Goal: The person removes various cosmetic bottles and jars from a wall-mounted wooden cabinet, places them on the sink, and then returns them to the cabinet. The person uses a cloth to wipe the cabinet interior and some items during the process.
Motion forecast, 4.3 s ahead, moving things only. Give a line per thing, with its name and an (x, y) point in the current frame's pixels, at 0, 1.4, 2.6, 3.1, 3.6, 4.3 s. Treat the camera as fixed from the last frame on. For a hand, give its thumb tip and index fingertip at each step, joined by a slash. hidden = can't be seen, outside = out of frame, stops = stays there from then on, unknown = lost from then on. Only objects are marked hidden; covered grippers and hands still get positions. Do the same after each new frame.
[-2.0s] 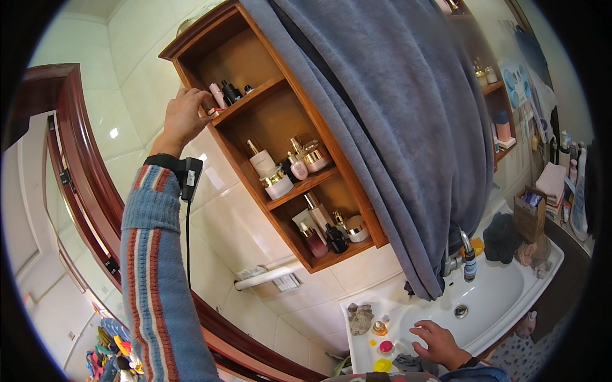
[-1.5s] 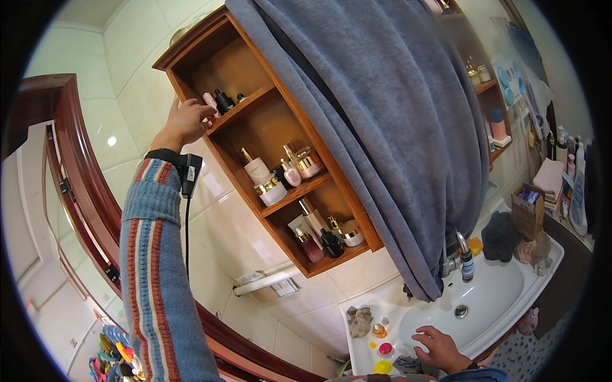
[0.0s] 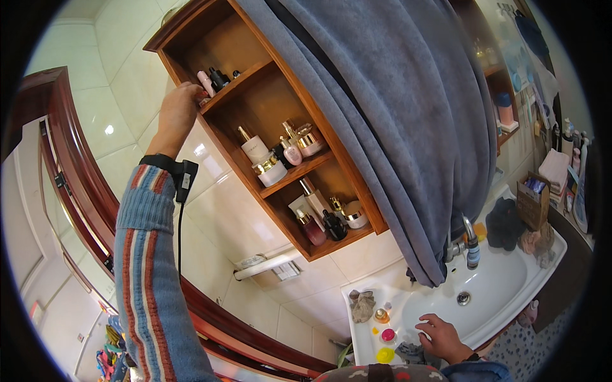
slim cream and red cosmetic tube: (203, 101) hidden (375, 344) stops
gold lipstick tube: hidden hidden hidden hidden (201, 100) (387, 300)
left hand: (194, 96)/(199, 91) (375, 342)/(381, 334) (219, 126)/(217, 107) (199, 107)/(208, 99) (194, 101)/(199, 95) (367, 308)/(386, 302)
right hand: (421, 338)/(418, 330) (421, 343)/(418, 339) (417, 336)/(415, 331) (418, 334)/(416, 330) (418, 334)/(415, 330) (380, 316)/(373, 285)

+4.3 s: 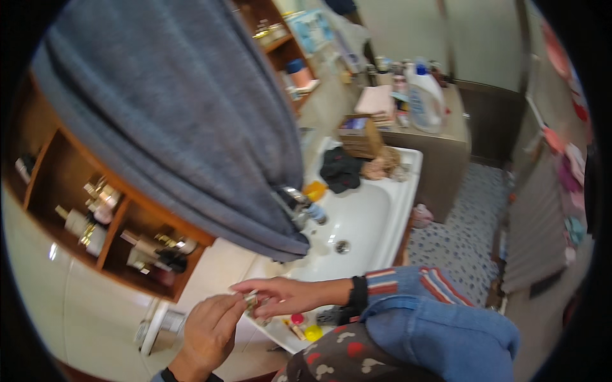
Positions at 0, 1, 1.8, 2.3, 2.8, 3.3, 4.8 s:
gold lipstick tube: (251, 299) (335, 283) (339, 285) (339, 286) (342, 286) (340, 286) (293, 302)
black cosmetic bottle: (29, 165) (29, 165) (22, 167) (24, 163) (21, 156) (76, 277) (278, 318)
left hand: (236, 317)/(245, 303) (29, 201)/(24, 192) (27, 162)/(23, 171) (31, 160)/(26, 169) (29, 152)/(18, 167) (97, 302)/(80, 292) (286, 317)/(272, 316)
right hand: (258, 315)/(233, 293) (339, 287)/(338, 280) (342, 293)/(340, 284) (345, 291)/(342, 284) (347, 290)/(345, 282) (348, 288)/(344, 280) (301, 308)/(299, 298)

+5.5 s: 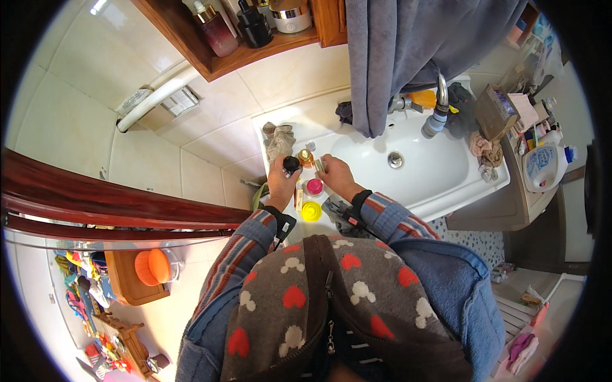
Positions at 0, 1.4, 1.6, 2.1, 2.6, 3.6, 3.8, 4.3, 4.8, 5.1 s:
small dark-capped bottle: hidden hidden hidden hidden hidden hidden hidden hidden (42, 203) (57, 224)
pale pink cosmetic tube: hidden hidden hidden hidden hidden hidden hidden hidden (54, 154) (49, 182)
right hand: (318, 174)/(323, 164) (358, 213)/(357, 203) (361, 214)/(360, 204) (363, 217)/(360, 208) (363, 218)/(361, 209) (362, 219)/(362, 211) (363, 218)/(362, 211) (358, 222)/(367, 215) (351, 232)/(348, 204) (361, 223)/(354, 203)

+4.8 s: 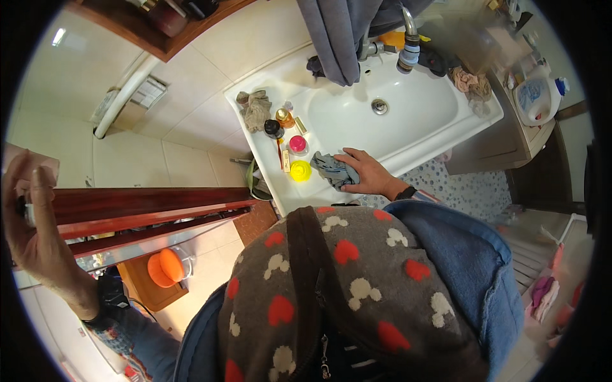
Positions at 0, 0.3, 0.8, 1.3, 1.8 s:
small dark-capped bottle: (27, 212) (45, 232) (70, 204) (82, 198) (99, 194)
pale pink cosmetic tube: (32, 166) (33, 196) (46, 179) (58, 177) (75, 170)
blue-grey wiping cloth: (334, 170) (337, 168) outside hidden hidden
left hand: (36, 185)/(28, 167) (51, 201)/(43, 191) (74, 179)/(63, 176) (84, 178)/(75, 174) (101, 177)/(93, 171)
right hand: (346, 186)/(337, 157) (355, 176)/(343, 156) outside unknown

